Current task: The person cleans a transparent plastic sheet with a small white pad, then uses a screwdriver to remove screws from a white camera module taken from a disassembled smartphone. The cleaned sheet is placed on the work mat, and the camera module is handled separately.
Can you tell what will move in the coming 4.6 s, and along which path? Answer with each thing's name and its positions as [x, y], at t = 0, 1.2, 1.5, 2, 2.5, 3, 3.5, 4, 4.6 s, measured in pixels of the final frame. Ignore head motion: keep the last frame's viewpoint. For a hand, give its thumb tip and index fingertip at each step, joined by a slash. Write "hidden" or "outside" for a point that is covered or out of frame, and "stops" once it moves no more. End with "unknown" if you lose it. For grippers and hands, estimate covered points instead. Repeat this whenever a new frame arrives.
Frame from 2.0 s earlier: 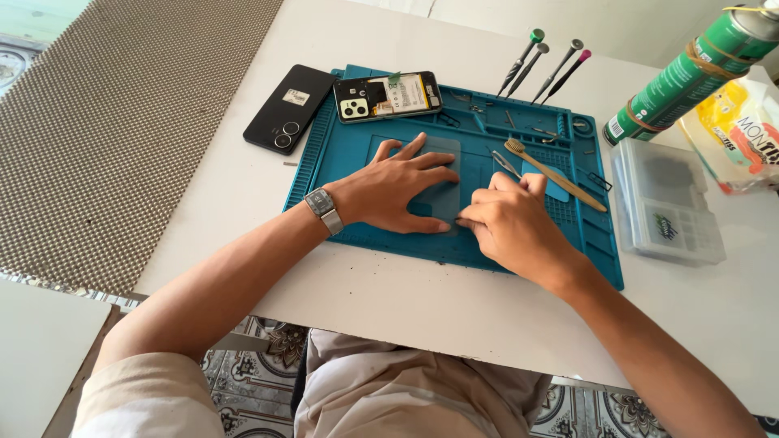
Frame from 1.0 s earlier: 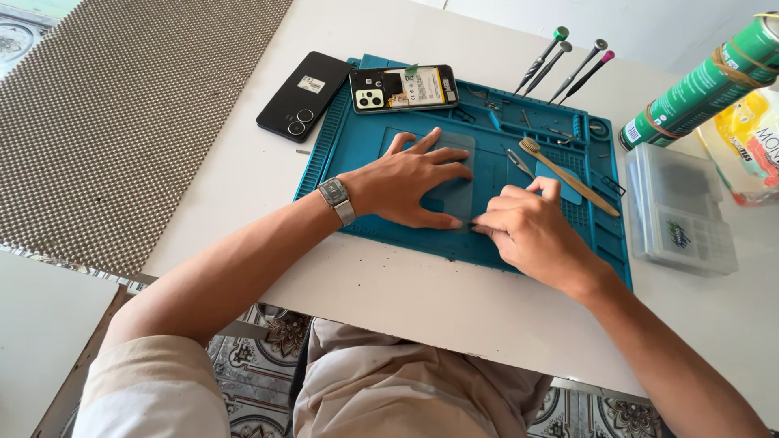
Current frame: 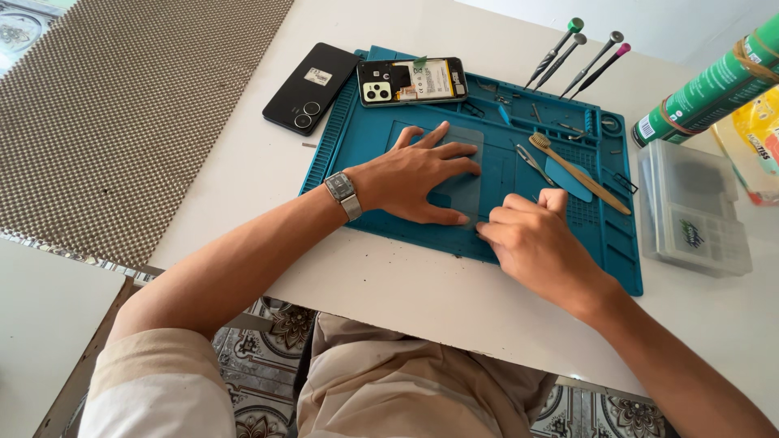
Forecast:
transparent plastic sheet: [456, 178] [467, 185] [467, 186] [469, 190] [461, 196] [461, 198] [460, 196] [484, 160] [475, 182]
small whitish pad: [478, 229] [523, 171] [526, 170] [529, 170] [517, 186] [490, 210] [504, 201] [538, 176] [503, 190]
left hand: [458, 224]/[472, 172] [470, 239]/[469, 214] [471, 244]/[482, 192] [468, 257]/[470, 218] [439, 254]/[457, 215] [438, 260]/[467, 204] [438, 263]/[469, 194] [458, 107]/[468, 116] [472, 159]/[477, 143]
right hand: [492, 239]/[484, 243] [528, 169]/[524, 170] [531, 167]/[527, 169] [534, 164]/[528, 168] [515, 185]/[517, 188] [497, 203]/[486, 212] [512, 190]/[498, 200] [548, 171]/[540, 170] [511, 192]/[502, 191]

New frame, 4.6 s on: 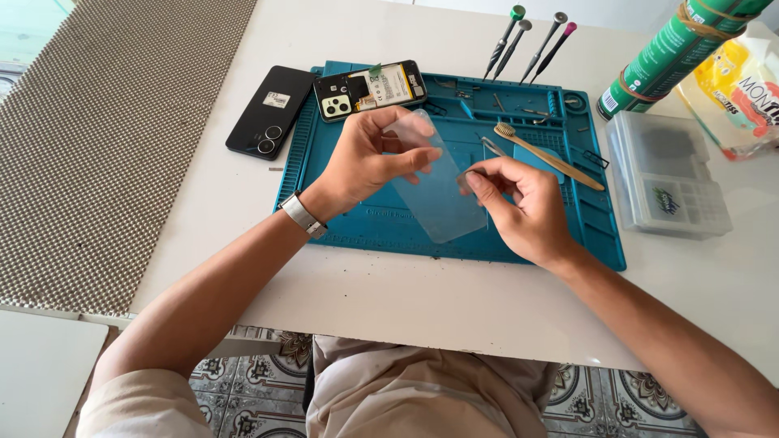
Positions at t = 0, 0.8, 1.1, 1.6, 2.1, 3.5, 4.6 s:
transparent plastic sheet: [435, 178] [437, 187] [410, 212] [418, 245] [431, 236] stops
left hand: [427, 156]/[430, 139] [421, 144]/[434, 135] [435, 178]/[436, 168] [428, 243]/[436, 196] [452, 224]/[452, 187] [454, 219]/[444, 181] [454, 217]/[444, 180]
right hand: [472, 182]/[465, 182] [474, 184]/[467, 183] [475, 181]/[470, 185] [465, 182]/[467, 178] [466, 178]/[472, 179] [459, 178]/[470, 164] [456, 180]/[457, 173]

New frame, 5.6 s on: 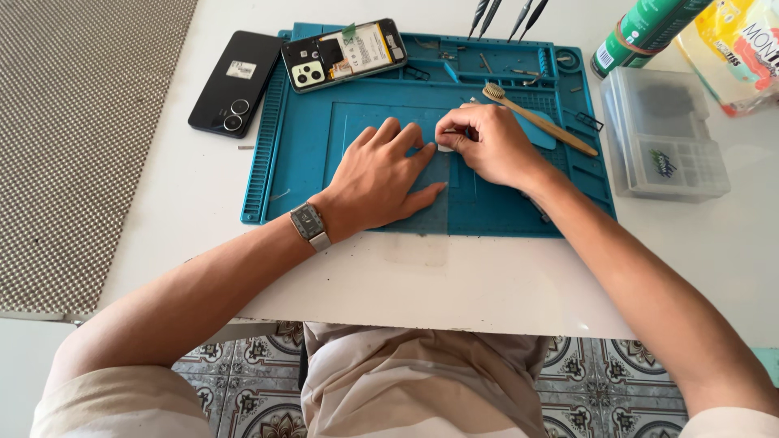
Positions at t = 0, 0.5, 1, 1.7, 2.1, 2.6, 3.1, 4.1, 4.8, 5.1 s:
small whitish pad: [446, 146] [445, 156] [446, 147] [445, 157] [449, 158] [448, 156] [448, 149] hidden [452, 156] [446, 162]
right hand: [442, 139]/[441, 137] [437, 151]/[435, 145] [442, 140]/[440, 136] [441, 151]/[439, 148] [444, 154]/[443, 151] [442, 152]/[442, 146] [441, 140]/[444, 140] [446, 159]/[450, 154] [459, 162]/[459, 155] [447, 162]/[446, 158]

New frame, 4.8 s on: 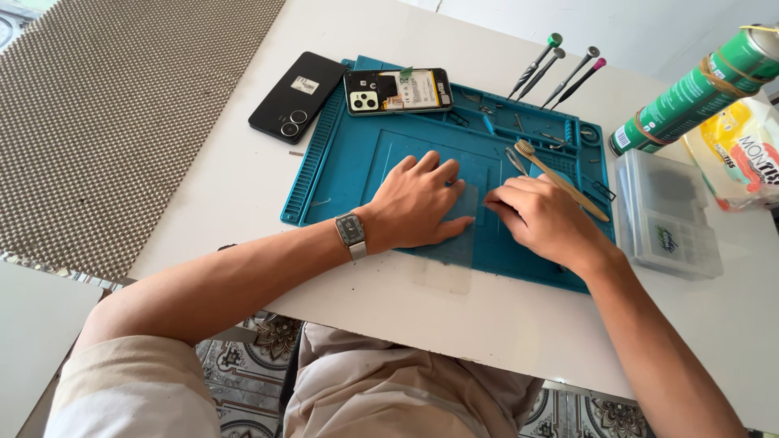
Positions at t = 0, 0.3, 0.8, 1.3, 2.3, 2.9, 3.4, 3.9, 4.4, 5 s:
small whitish pad: [486, 203] [481, 207] [498, 191] [490, 191] [487, 189] [485, 195] [490, 193] [489, 197] [485, 206] [484, 188]
left hand: [466, 223]/[449, 190] [475, 217]/[469, 192] [433, 168]/[410, 165] [466, 243]/[464, 200] [470, 242]/[459, 203] [472, 241]/[462, 204] [476, 241]/[468, 204] [477, 239]/[471, 201] [471, 257]/[470, 200] [468, 263]/[462, 199]
right hand: [491, 210]/[492, 203] [483, 207]/[480, 203] [494, 191]/[503, 182] [486, 194]/[488, 181] [483, 189]/[491, 186] [481, 189]/[487, 184] [485, 189]/[493, 185] [486, 194]/[490, 189] [481, 209]/[485, 201] [478, 185]/[487, 179]

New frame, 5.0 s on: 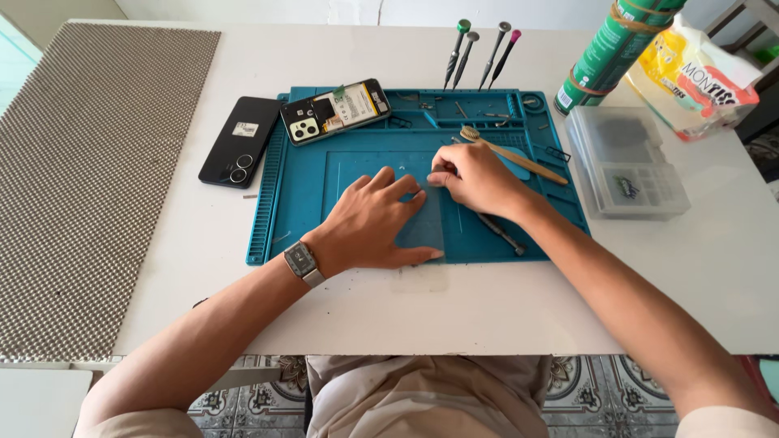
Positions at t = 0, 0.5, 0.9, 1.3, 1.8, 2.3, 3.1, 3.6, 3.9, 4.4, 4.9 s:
transparent plastic sheet: [417, 238] [416, 240] [416, 239] [414, 243] [416, 242] [412, 236] [404, 219] [399, 214] [388, 194] [401, 184] [398, 178]
small whitish pad: [436, 181] [436, 179] [436, 184] [438, 191] [443, 199] [461, 168] stops
left hand: [434, 257]/[415, 198] [433, 257]/[415, 200] [433, 255]/[414, 198] [432, 257]/[411, 199] [434, 253]/[414, 198] [424, 256]/[400, 172] [416, 236]/[383, 165] [410, 228]/[376, 167] [388, 174]/[367, 135] [387, 164]/[394, 140] [383, 159]/[379, 143]
right hand: [429, 180]/[437, 173] [430, 179]/[438, 175] [429, 185]/[438, 180] [429, 189]/[439, 185] [441, 195]/[443, 194] [461, 160]/[462, 166] stops

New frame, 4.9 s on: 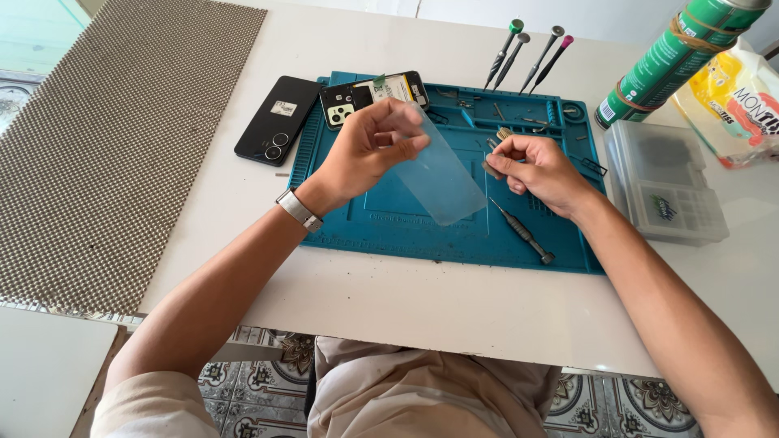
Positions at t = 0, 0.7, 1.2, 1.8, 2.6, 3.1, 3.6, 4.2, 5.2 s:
transparent plastic sheet: [433, 167] [435, 152] [462, 161] [460, 164] [459, 161] [461, 159] [460, 160] [458, 160] [447, 170]
small whitish pad: [492, 168] [491, 169] [506, 139] hidden hidden hidden hidden hidden [455, 174]
left hand: [421, 146]/[419, 130] [398, 112]/[414, 106] [397, 206]/[428, 198] [397, 195]/[431, 184] [399, 194]/[427, 188] [415, 194]/[428, 187] [417, 194]/[428, 186] [417, 194]/[428, 187] [425, 210]/[426, 189]
right hand: [491, 159]/[492, 164] [489, 160]/[491, 165] [527, 123]/[529, 128] [453, 209]/[433, 208] [437, 202]/[423, 204] [431, 199]/[422, 199] [443, 204]/[423, 204] [444, 200]/[425, 204] [458, 169]/[456, 173]

